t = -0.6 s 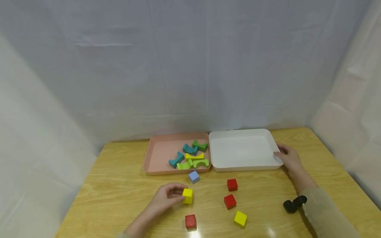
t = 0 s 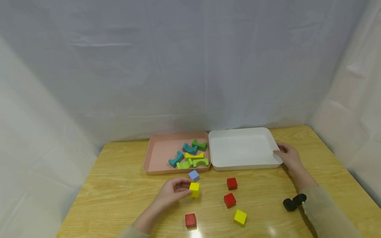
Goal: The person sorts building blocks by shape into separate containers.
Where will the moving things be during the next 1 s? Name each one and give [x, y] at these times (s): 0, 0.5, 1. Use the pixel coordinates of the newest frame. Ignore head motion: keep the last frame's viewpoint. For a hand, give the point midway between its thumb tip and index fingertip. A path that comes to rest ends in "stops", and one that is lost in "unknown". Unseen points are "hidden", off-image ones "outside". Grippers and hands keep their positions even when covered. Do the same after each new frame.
yellow cube block: [195, 190] [200, 183] [206, 174]
left hand: [188, 183] [193, 177] [198, 169]

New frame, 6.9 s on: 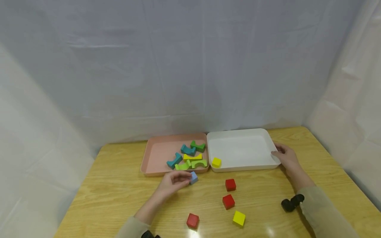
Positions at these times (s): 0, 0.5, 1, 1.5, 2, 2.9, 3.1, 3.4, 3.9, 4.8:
light blue cube block: [193, 178] [193, 178] [193, 178] [192, 178] [193, 177] [193, 178] [193, 180] [191, 180] [192, 179] [196, 169]
left hand: [186, 176] [183, 174] [181, 173] [184, 176] [185, 175] [186, 176] [186, 177] [185, 176] [185, 174] [188, 164]

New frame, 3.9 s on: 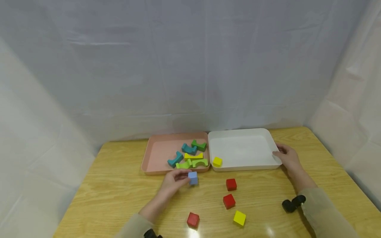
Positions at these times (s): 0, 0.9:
light blue cube block: [193, 178] [197, 168]
left hand: [186, 173] [189, 163]

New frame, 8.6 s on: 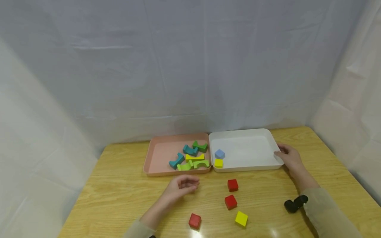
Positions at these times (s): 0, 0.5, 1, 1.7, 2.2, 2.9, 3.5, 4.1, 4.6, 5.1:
red cube block: [195, 221] [195, 221] [195, 221] [195, 221] [195, 221] [195, 221] [196, 219] [196, 218] [196, 210] [197, 202]
left hand: [192, 181] [191, 190] [189, 197] [191, 209] [191, 216] [192, 217] [192, 214] [193, 211] [193, 204] [194, 195]

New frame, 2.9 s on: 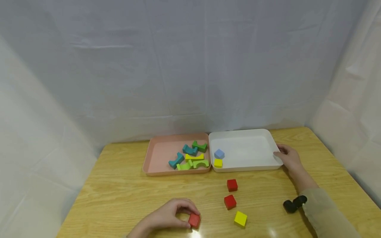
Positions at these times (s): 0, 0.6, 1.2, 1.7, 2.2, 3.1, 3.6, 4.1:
red cube block: [194, 221] [195, 219] [195, 217] [195, 210] [196, 201] [205, 186] [209, 177] [212, 170]
left hand: [191, 216] [192, 214] [192, 211] [192, 204] [193, 195] [201, 180] [204, 171] [207, 165]

